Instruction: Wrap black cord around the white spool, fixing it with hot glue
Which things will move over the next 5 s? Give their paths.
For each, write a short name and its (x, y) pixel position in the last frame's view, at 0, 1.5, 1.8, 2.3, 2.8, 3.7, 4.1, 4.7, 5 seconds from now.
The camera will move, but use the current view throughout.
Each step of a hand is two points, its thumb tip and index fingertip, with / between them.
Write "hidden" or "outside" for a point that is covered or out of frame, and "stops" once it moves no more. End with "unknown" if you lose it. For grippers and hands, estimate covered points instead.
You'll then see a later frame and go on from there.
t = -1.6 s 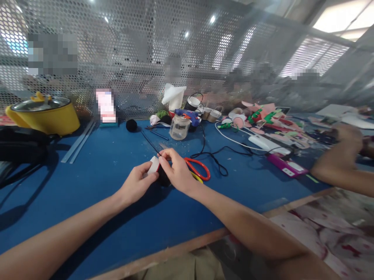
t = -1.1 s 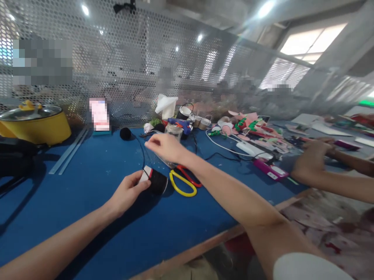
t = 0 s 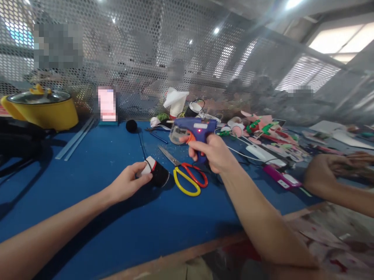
blue hot glue gun: (196, 131) (182, 171) (183, 169) (184, 168) (185, 167) (183, 163) (183, 164) (182, 170) (182, 171)
right hand: (187, 142)/(184, 142) (177, 180)/(178, 183) (177, 177)/(178, 182) (178, 176)/(178, 178) (179, 174)/(180, 179) (178, 172)/(182, 179) (178, 174)/(183, 182) (177, 178)/(181, 185) (176, 180)/(179, 186)

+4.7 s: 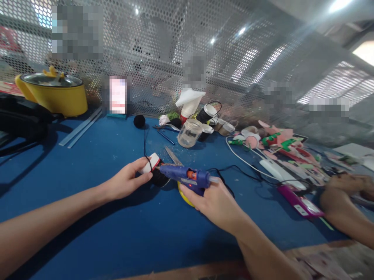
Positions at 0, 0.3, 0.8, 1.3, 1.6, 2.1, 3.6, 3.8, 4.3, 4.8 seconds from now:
blue hot glue gun: (189, 177) (189, 178) (190, 172) (192, 168) (193, 165) stops
right hand: (181, 185)/(185, 193) (181, 186)/(183, 193) (182, 183)/(187, 192) (185, 178)/(191, 189) (186, 174)/(191, 186) (186, 174)/(192, 186) (187, 175)/(193, 188) (186, 172)/(191, 185) stops

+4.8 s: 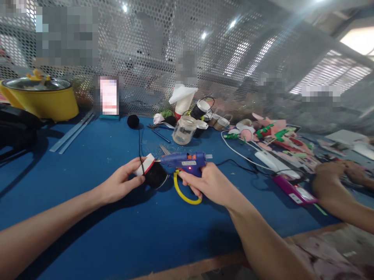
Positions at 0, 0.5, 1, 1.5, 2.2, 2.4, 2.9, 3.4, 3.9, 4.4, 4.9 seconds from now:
white spool wrapped in black cord: (153, 171) (152, 172) (152, 172) (153, 172) (152, 173) (152, 174) (152, 176) (154, 178) (155, 179) stops
blue hot glue gun: (187, 163) (185, 170) (184, 171) (186, 160) (202, 120) (197, 120) stops
black cord strand: (139, 145) (139, 145) (139, 145) (139, 145) (139, 145) (139, 145) (139, 145) (146, 144) (159, 145) (157, 146) (154, 148)
left hand: (146, 175)/(150, 177) (146, 175)/(152, 172) (146, 176)/(150, 174) (146, 176)/(149, 177) (146, 175)/(150, 176) (145, 176)/(150, 175) (147, 178)/(145, 183) (148, 180)/(154, 177) (150, 179)/(159, 166) (151, 181)/(160, 166) (150, 182)/(161, 169)
right hand: (180, 172)/(186, 184) (179, 180)/(184, 189) (178, 182)/(184, 190) (180, 170)/(185, 181) (196, 120)/(196, 126) (194, 115)/(192, 122) (180, 121)/(184, 131) (145, 153)/(147, 160) (166, 155)/(167, 159) (165, 157)/(165, 162) (163, 158)/(164, 167)

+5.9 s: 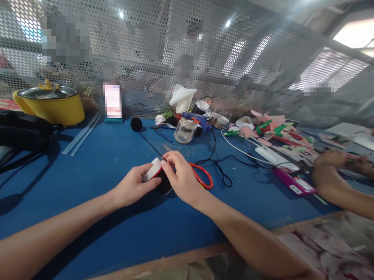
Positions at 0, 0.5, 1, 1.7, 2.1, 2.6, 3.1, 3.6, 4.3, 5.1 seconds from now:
white spool wrapped in black cord: (159, 175) (159, 175) (157, 175) (162, 172) (158, 168) (157, 168) (149, 169) stops
blue hot glue gun: (199, 121) (199, 121) (199, 121) (199, 121) (199, 121) (197, 113) (181, 135) (177, 153) (174, 164) (175, 167)
black cord strand: (154, 148) (153, 149) (151, 149) (134, 145) stops
left hand: (161, 178)/(159, 179) (162, 180)/(161, 178) (160, 176)/(159, 178) (158, 173)/(160, 173) (155, 170)/(157, 168) (156, 168)/(157, 168) (147, 169)/(148, 170) (147, 171)/(147, 173) (147, 170)/(148, 171) (148, 171)/(153, 167)
right hand: (165, 162)/(166, 167) (164, 162)/(164, 165) (161, 164)/(161, 169) (182, 140)/(181, 141) (200, 115)/(203, 120) (191, 117)/(190, 118) (173, 152)/(170, 148) (171, 168)/(174, 171) (173, 174)/(178, 185) (173, 176)/(179, 184)

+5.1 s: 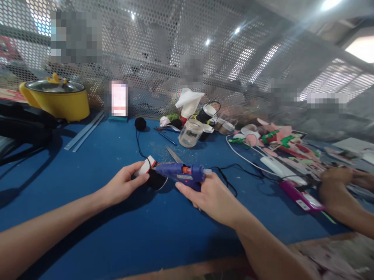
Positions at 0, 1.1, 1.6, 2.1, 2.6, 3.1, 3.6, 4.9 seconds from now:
blue hot glue gun: (183, 173) (187, 169) (186, 171) (187, 170) (184, 175) (188, 168) (188, 168) (190, 163)
right hand: (178, 181)/(183, 190) (181, 179)/(191, 192) (180, 181)/(194, 195) (181, 179)/(188, 194) (178, 183)/(188, 197) (182, 178)/(190, 187) (182, 178)/(192, 188) (183, 175)/(189, 185)

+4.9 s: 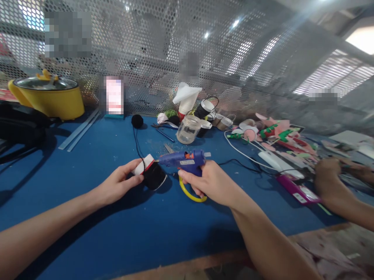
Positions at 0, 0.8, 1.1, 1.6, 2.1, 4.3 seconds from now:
blue hot glue gun: (186, 161) (186, 160) (186, 161) (186, 162) (185, 161) (199, 121)

